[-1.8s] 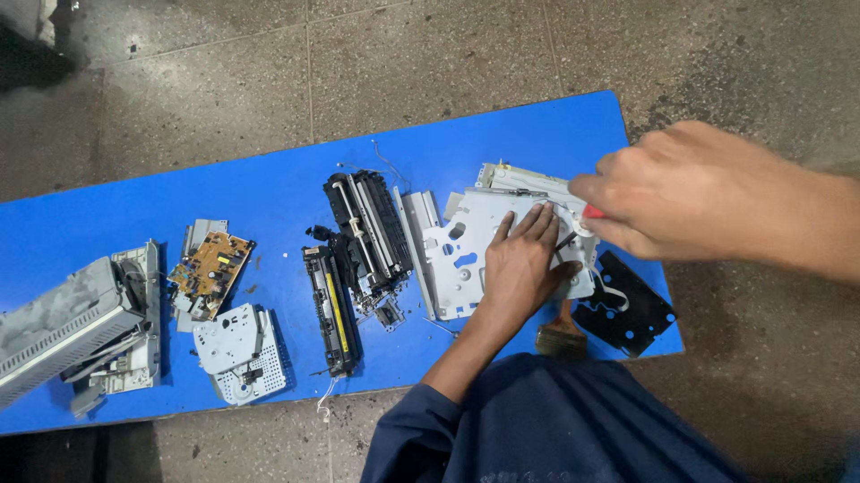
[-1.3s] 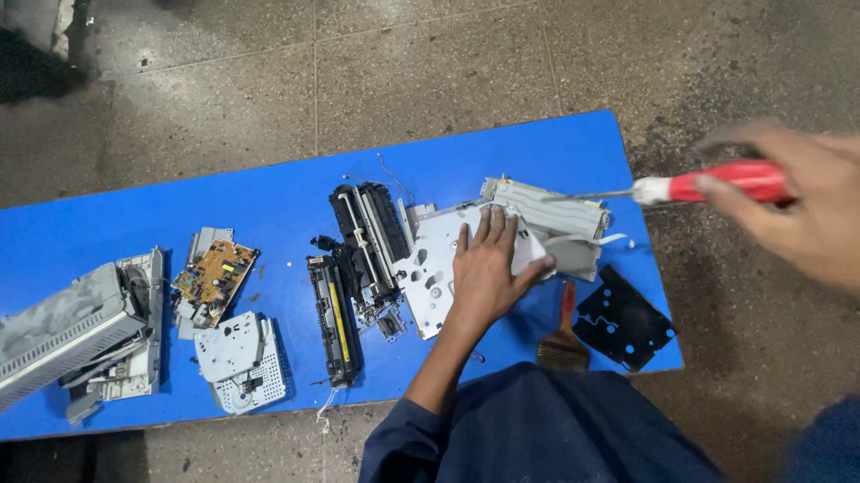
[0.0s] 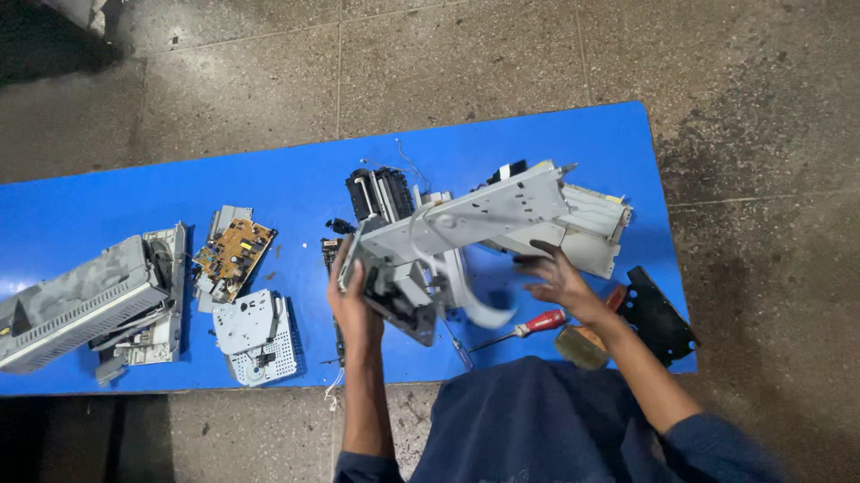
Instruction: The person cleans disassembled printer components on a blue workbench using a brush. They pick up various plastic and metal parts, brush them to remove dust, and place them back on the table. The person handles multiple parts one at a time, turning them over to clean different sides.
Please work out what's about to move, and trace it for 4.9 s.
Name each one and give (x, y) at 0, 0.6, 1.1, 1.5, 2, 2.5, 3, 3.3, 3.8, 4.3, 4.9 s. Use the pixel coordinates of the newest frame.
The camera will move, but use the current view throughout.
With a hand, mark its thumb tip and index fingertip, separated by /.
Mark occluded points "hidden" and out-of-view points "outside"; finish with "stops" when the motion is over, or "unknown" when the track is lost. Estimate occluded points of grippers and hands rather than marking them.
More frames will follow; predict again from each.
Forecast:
red-handled screwdriver: (527, 327) (535, 321) (542, 315) (512, 300) (472, 311) (415, 321) stops
metal chassis with motor: (437, 241) (495, 271) (646, 252) (653, 275) (545, 292) (506, 298) (494, 289) (488, 294) (478, 312) stops
bent grey metal plate: (531, 239) (531, 239) (531, 239) (531, 239) (531, 239) (531, 239) (531, 239) (498, 220) (498, 228) (571, 199) (569, 193)
long metal channel: (444, 222) (444, 222) (444, 222) (444, 222) (435, 243) (416, 234) stops
small clear-handled screwdriver: (458, 346) (458, 346) (458, 346) (456, 352) (453, 356) (448, 350) (440, 342) stops
left hand: (359, 260)/(351, 235) (457, 279)/(472, 265) (540, 322)/(533, 274) (507, 313)/(511, 287) (467, 326)/(470, 298) (486, 331)/(447, 281) (461, 321)/(438, 303) (467, 334)/(446, 314) (456, 344)/(420, 293) (360, 311)/(358, 275) (360, 313)/(371, 278)
right hand: (533, 294)/(535, 246) (548, 287)/(554, 246) (681, 288)/(701, 256) (690, 307)/(716, 280) (581, 298)/(580, 263) (550, 296)/(546, 263) (558, 255)/(561, 238) (525, 256)/(524, 238) (540, 259)/(542, 252) (615, 236)/(610, 224) (611, 230)/(600, 219)

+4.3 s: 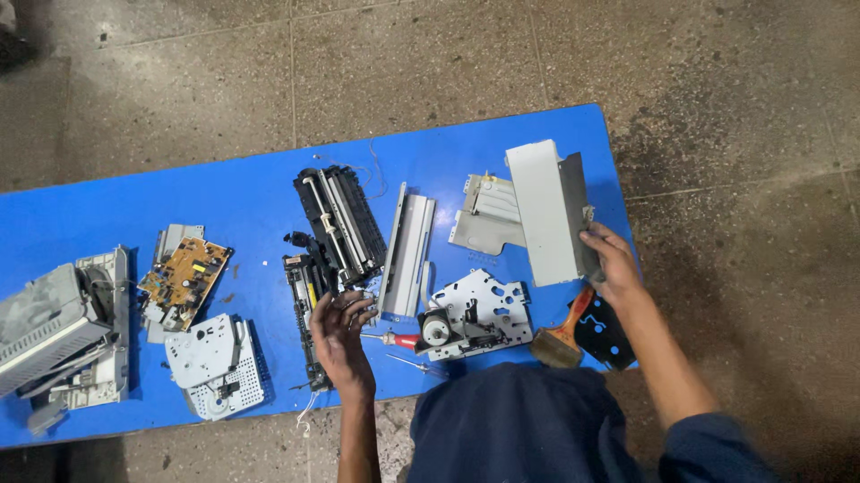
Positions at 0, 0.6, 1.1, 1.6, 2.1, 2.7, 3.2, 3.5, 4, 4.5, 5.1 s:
bent grey metal plate: (551, 213) (552, 209) (467, 304) (457, 291) (447, 328) (390, 327) (430, 266) (455, 261) (452, 258) (439, 253) (426, 248)
orange-handled brush: (563, 337) (563, 337) (563, 337) (563, 337) (563, 337) (563, 337) (563, 337) (555, 334) (623, 322) (569, 324) (603, 321)
left hand: (334, 336)/(329, 294) (335, 337)/(344, 297) (400, 293)/(416, 264) (416, 296)/(422, 274) (444, 306)/(452, 286) (475, 316)/(464, 244) (394, 262)/(431, 219) (421, 254)/(459, 223) (449, 236)/(479, 220) (449, 278)/(455, 187) (436, 288)/(412, 184)
right hand: (585, 237)/(579, 225) (582, 232)/(570, 221) (546, 295)/(543, 294) (528, 295)/(535, 258) (555, 287)/(530, 267) (511, 341)/(514, 308) (588, 325)/(589, 299) (549, 343)/(570, 307) (588, 332)/(610, 311) (521, 323)/(522, 302) (557, 339)/(561, 316)

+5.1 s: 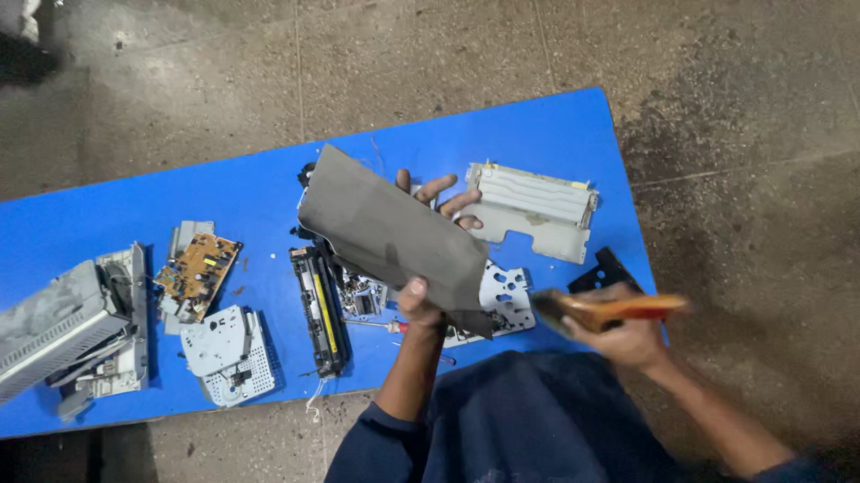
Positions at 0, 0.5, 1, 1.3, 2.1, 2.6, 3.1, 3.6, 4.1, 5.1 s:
bent grey metal plate: (394, 237) (441, 234) (460, 242) (492, 271) (451, 253) (521, 287) (508, 245) (531, 254) (518, 270) (518, 230)
orange-handled brush: (602, 310) (565, 343) (546, 263) (556, 233) (580, 369) (608, 373) (551, 331) (553, 372) (592, 459) (722, 380)
left hand: (424, 278)/(401, 175) (454, 281)/(467, 174) (496, 322)/(505, 245) (505, 316)/(515, 263) (468, 301)/(507, 244) (534, 337)/(536, 267) (486, 262)/(527, 229) (505, 266)/(575, 227) (504, 239)/(531, 199) (494, 226)/(490, 210)
right hand: (556, 329)/(560, 306) (492, 316)/(499, 307) (487, 268)/(512, 226) (490, 221)/(521, 192) (511, 348)/(537, 329) (545, 331)/(566, 317) (498, 326)/(497, 277) (492, 342)/(494, 305) (545, 421)/(530, 378) (637, 351)/(665, 315)

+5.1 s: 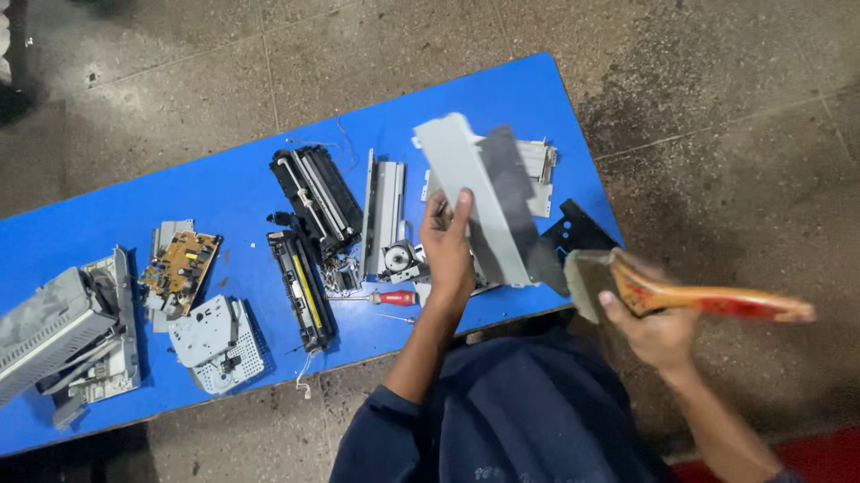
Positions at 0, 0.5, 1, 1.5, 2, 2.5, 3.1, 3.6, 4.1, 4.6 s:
bent grey metal plate: (484, 201) (513, 248) (529, 254) (497, 229) (470, 216) (521, 230) (522, 248) (512, 229) (532, 242) (537, 275)
orange-handled brush: (665, 295) (658, 160) (627, 196) (615, 287) (674, 264) (612, 279) (567, 263) (553, 336) (575, 303) hidden
left hand: (460, 197)/(458, 188) (484, 235)/(485, 221) (502, 242)/(502, 227) (472, 237)/(469, 223) (441, 222)/(437, 203) (482, 230)/(480, 220) (503, 253)/(503, 238) (472, 212)/(483, 209) (490, 231)/(506, 225) (497, 256)/(536, 236)
right hand: (602, 297)/(621, 259) (584, 170)/(602, 151) (581, 206)/(586, 191) (577, 288)/(585, 268) (614, 248)/(629, 240) (559, 261)/(569, 237) (525, 260)/(533, 229) (538, 342)/(529, 314) (569, 301)/(577, 283) (560, 304)/(547, 281)

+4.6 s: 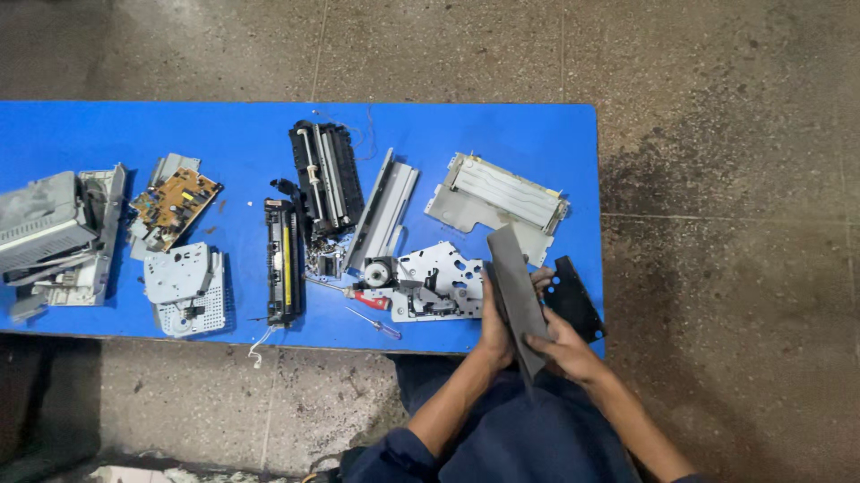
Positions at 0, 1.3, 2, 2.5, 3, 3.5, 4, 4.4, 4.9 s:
bent grey metal plate: (517, 302) (462, 271) (477, 203) (439, 182) stops
orange-handled brush: hidden (519, 321) (519, 321) (519, 321) (519, 321) (523, 327) (573, 314) (586, 293) (598, 207)
paper tray with yellow guides: (497, 205) (486, 178) (530, 200) (497, 206) (495, 202) (497, 210) (489, 204) (502, 206) (495, 222)
left hand: (483, 274)/(529, 263) (470, 270)/(455, 262) (470, 223)/(467, 220) (466, 229)/(485, 221) (435, 221)/(470, 205) (419, 220)/(458, 196) (419, 220)/(463, 193) (445, 224)/(483, 205) (441, 231)/(489, 215)
right hand: (531, 336)/(527, 308) (525, 199)/(531, 155) (547, 255)/(568, 210) (544, 258)/(553, 222) (535, 314)/(536, 295) (526, 331)/(531, 309) (570, 311)/(572, 297) (559, 287)/(584, 273) (567, 227)/(576, 216)

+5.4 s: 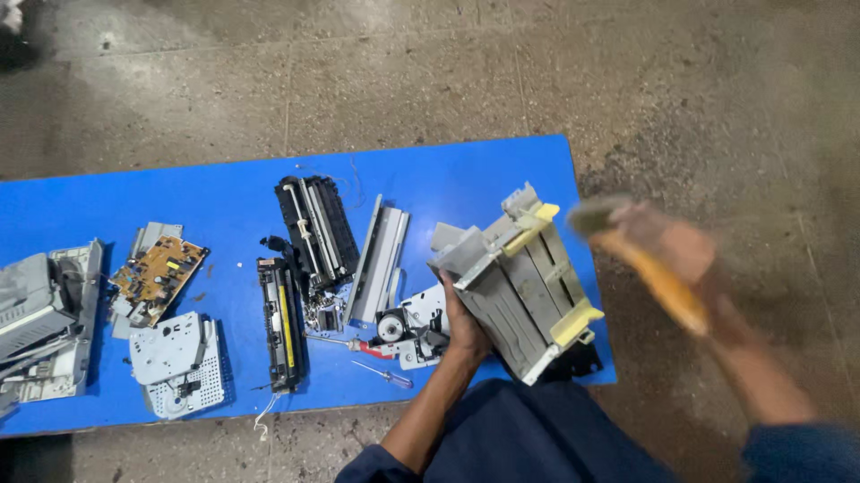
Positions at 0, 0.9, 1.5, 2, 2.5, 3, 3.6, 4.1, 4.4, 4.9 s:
orange-handled brush: (638, 262) (539, 337) (561, 325) (546, 321) (558, 310) (597, 212) (555, 241) (577, 225) (593, 186) (630, 154)
paper tray with yellow guides: (517, 284) (524, 259) (512, 260) (522, 243) (522, 233) (506, 213) (478, 183) (476, 206) (493, 217) (506, 226)
left hand: (442, 269)/(481, 247) (453, 268)/(494, 246) (436, 263)/(474, 236) (437, 254)/(477, 229) (432, 255)/(468, 222) (449, 248)/(476, 215) (426, 238)/(445, 205) (423, 251)/(446, 211) (444, 261)/(466, 231) (502, 280)/(494, 241)
right hand: (594, 255)/(589, 239) (514, 305)/(524, 283) (537, 310)/(539, 292) (522, 322)/(525, 307) (520, 314)/(526, 280) (570, 213)/(583, 204) (532, 241)/(548, 238) (542, 217)/(552, 188) (559, 185)/(573, 162) (566, 165)/(587, 139)

